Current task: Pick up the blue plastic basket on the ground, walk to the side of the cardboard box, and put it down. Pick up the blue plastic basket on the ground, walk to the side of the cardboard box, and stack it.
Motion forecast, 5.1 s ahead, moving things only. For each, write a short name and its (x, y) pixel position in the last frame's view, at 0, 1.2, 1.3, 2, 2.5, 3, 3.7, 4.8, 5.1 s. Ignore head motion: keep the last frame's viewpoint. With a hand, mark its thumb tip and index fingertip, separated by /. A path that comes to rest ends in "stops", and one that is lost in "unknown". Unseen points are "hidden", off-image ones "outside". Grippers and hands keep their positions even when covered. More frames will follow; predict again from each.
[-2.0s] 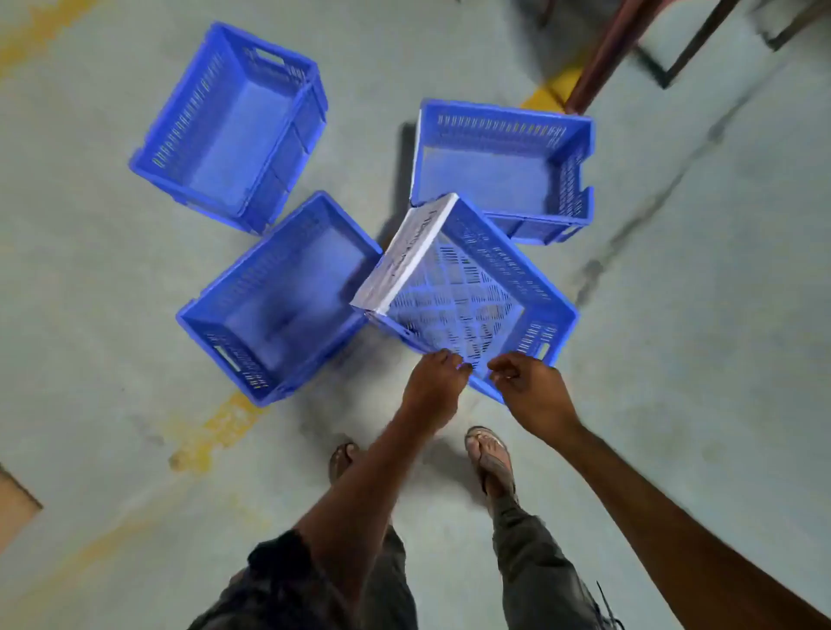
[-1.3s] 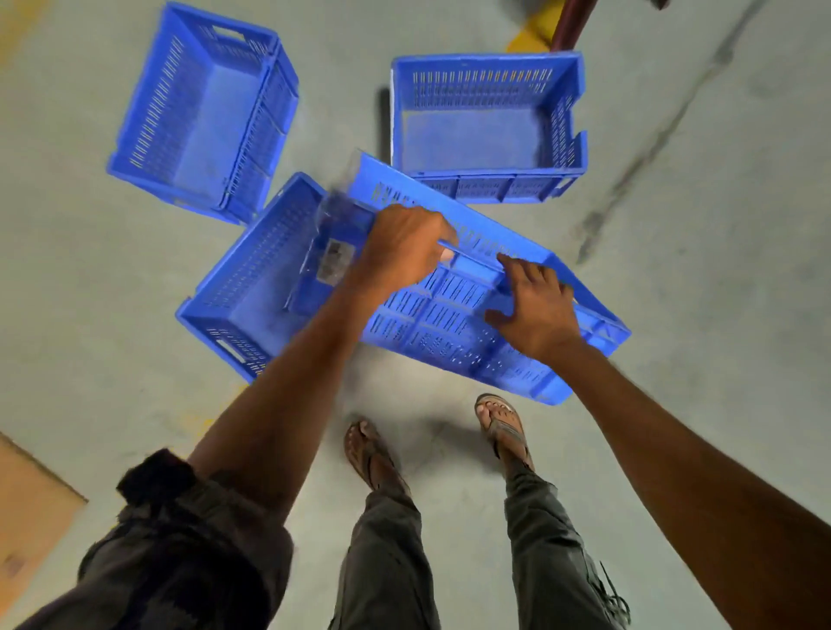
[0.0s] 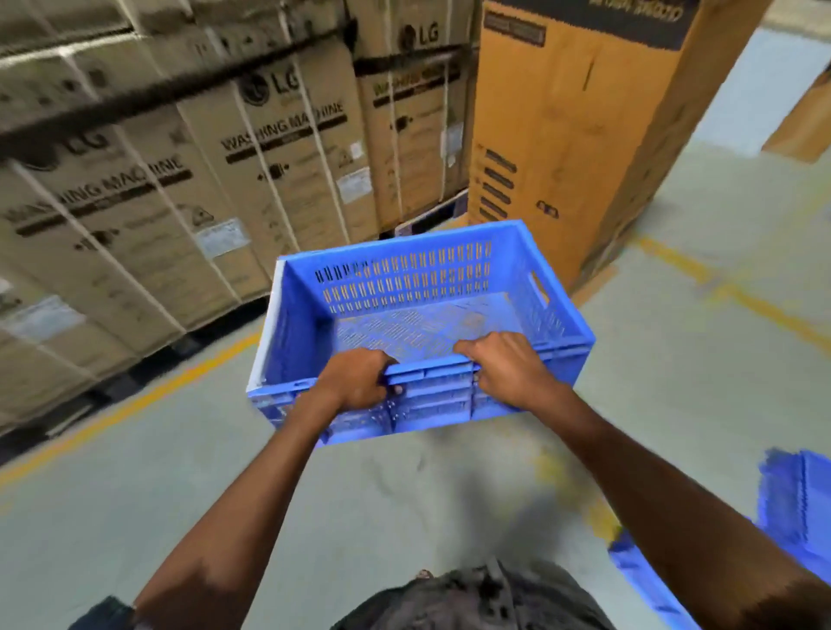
blue basket with white label and lattice bottom: (418, 325) (336, 317) (335, 316) (328, 310) (329, 311) (329, 324) stops
left hand: (401, 390)/(394, 377) (340, 332)/(336, 330) (338, 338)/(334, 337) (332, 336)/(329, 339) (335, 341)/(332, 336) (335, 304)/(328, 303) (387, 273)/(386, 264) outside outside
right hand: (482, 375)/(467, 362) (366, 317)/(358, 317) (367, 321)/(360, 321) (362, 320)/(358, 321) (366, 320)/(359, 321) (368, 279)/(362, 276) (415, 263)/(412, 258) outside outside

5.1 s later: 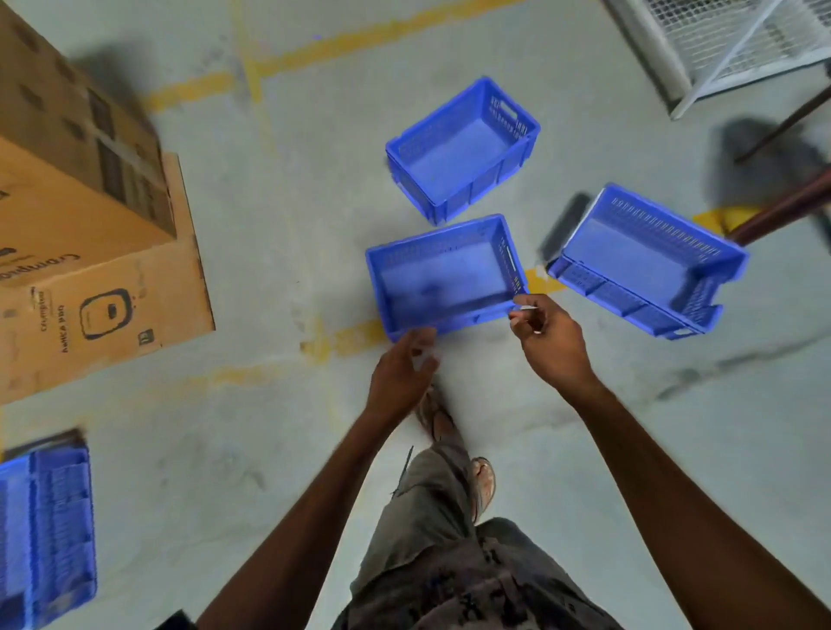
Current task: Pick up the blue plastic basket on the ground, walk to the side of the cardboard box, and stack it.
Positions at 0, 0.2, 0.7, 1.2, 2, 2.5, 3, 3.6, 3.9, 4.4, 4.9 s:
blue basket with solid bottom: (445, 277) (445, 277) (444, 282) (451, 277) (379, 265) (24, 275) outside (2, 498) (39, 503) outside outside
left hand: (437, 354)/(433, 332) (450, 324)/(447, 307) (445, 338)/(438, 320) (436, 282)/(429, 282) (382, 341)/(374, 340) (89, 489)/(84, 442) outside outside outside outside outside
right hand: (519, 321)/(516, 303) (514, 300)/(509, 287) (483, 327)/(476, 313) (481, 271)/(478, 266) (450, 282)/(434, 276) (199, 348)/(156, 356) outside outside outside outside outside

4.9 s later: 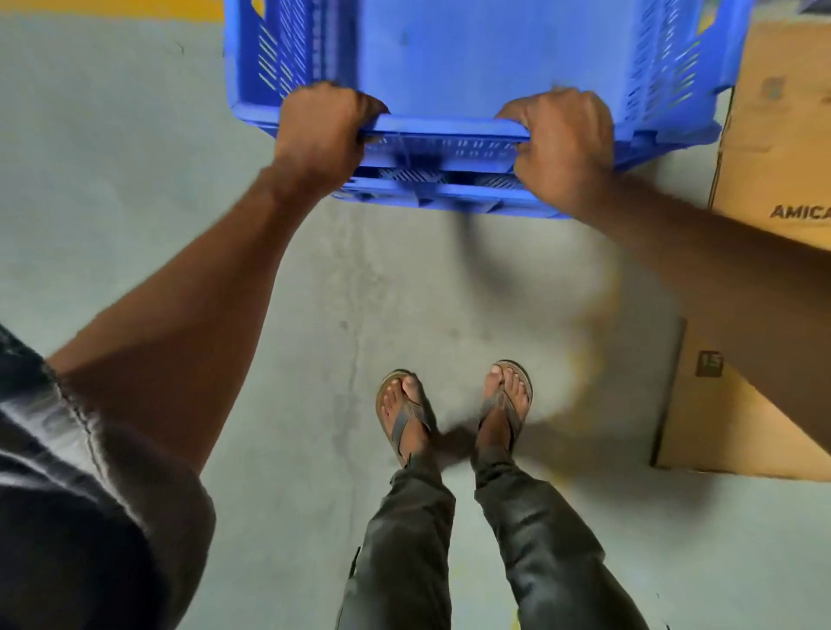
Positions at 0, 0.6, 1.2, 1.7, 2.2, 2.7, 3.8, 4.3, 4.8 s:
blue basket with solid bottom: (480, 71) (492, 84) (478, 94) (486, 97) (485, 109) (483, 117) (479, 123) (484, 105) (458, 52)
left hand: (366, 137)/(372, 122) (358, 162)/(373, 156) (348, 154)/(353, 143) (365, 165)/(364, 149) (376, 198)/(363, 190) (359, 196)/(356, 191) (360, 197)/(353, 195) (344, 212)/(372, 158) outside/(429, 610)
right hand: (537, 146)/(506, 125) (516, 172)/(493, 155) (512, 177)/(490, 158) (515, 185)/(500, 162) (566, 203)/(550, 175) (562, 206)/(542, 184) (566, 210)/(543, 186) (566, 238)/(540, 188) outside

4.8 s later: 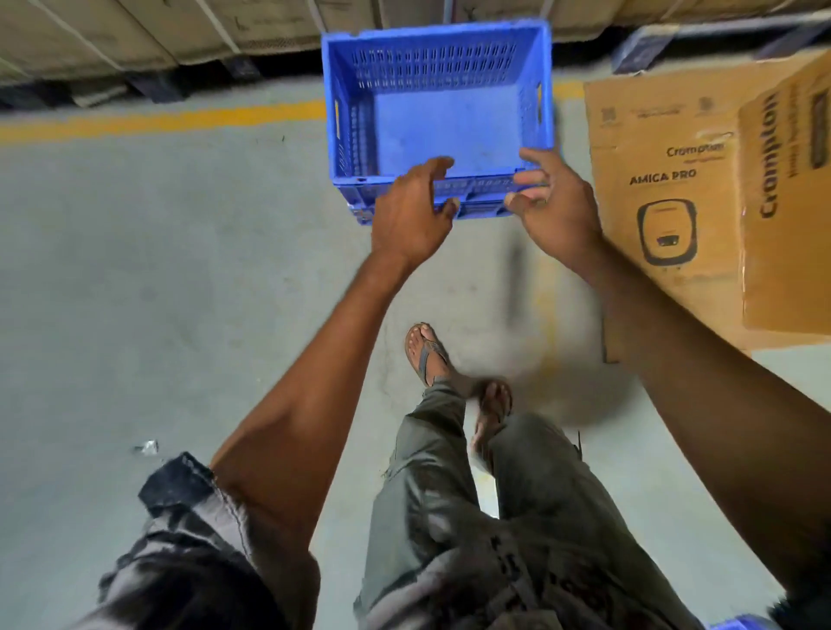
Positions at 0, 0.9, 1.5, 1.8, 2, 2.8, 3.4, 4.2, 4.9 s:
blue basket with broken handle: (743, 624) (743, 624) (743, 624) (743, 624) (743, 624) outside outside outside hidden
left hand: (451, 199)/(446, 160) outside outside outside outside outside outside outside outside
right hand: (509, 197)/(522, 155) outside outside outside outside outside outside outside outside

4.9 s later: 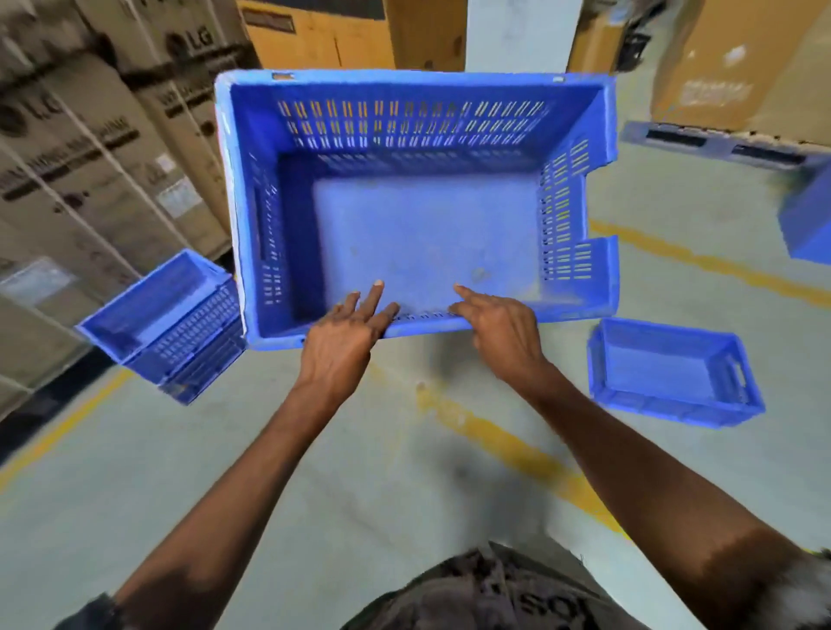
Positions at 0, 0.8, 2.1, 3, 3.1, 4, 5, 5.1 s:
blue basket with broken handle: (418, 208) (186, 252) (136, 280) (149, 288) (147, 289) (158, 294) (156, 293) (147, 287)
left hand: (328, 339)/(375, 307) (152, 276)/(148, 270) (117, 308)/(122, 307) (124, 314)/(126, 315) (125, 314)/(125, 315) (140, 300)/(138, 302) (141, 305)/(127, 297) (136, 303)/(123, 294)
right hand: (469, 323)/(447, 316) (216, 254)/(204, 247) (174, 270)/(172, 272) (180, 275)/(178, 277) (179, 277)/(176, 277) (174, 276)/(174, 276) (178, 276)/(169, 272) (174, 271)/(164, 268)

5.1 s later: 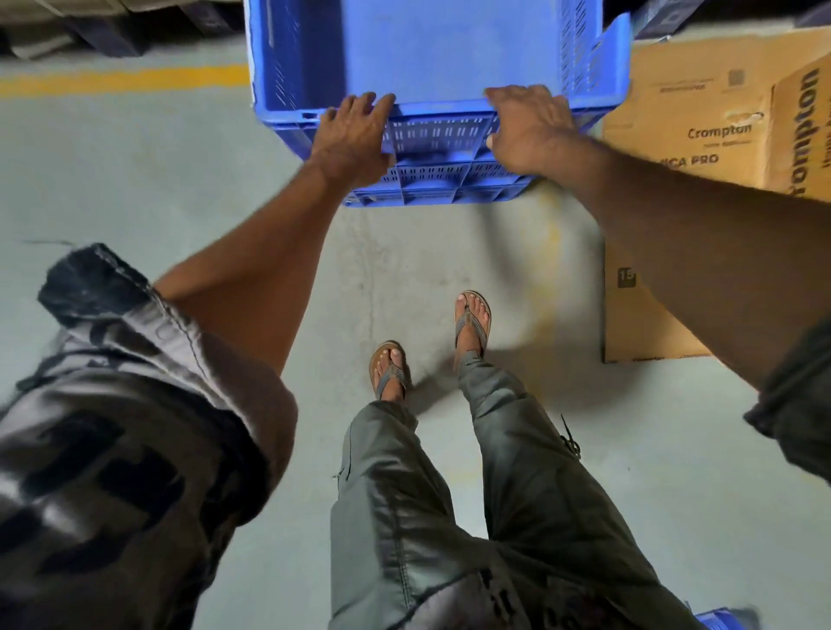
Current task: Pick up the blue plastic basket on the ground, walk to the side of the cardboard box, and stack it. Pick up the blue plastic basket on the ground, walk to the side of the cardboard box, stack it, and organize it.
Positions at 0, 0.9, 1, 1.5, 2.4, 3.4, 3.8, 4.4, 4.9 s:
blue basket with broken handle: (435, 62) (427, 160) (427, 160) (427, 160) (427, 160) (427, 160) (427, 160) (427, 160) hidden
blue basket with solid bottom: (718, 621) (718, 621) (718, 621) (718, 621) outside outside outside hidden hidden
left hand: (388, 157)/(385, 100) outside outside outside outside outside outside outside outside
right hand: (501, 138)/(493, 95) outside outside outside outside outside outside outside outside

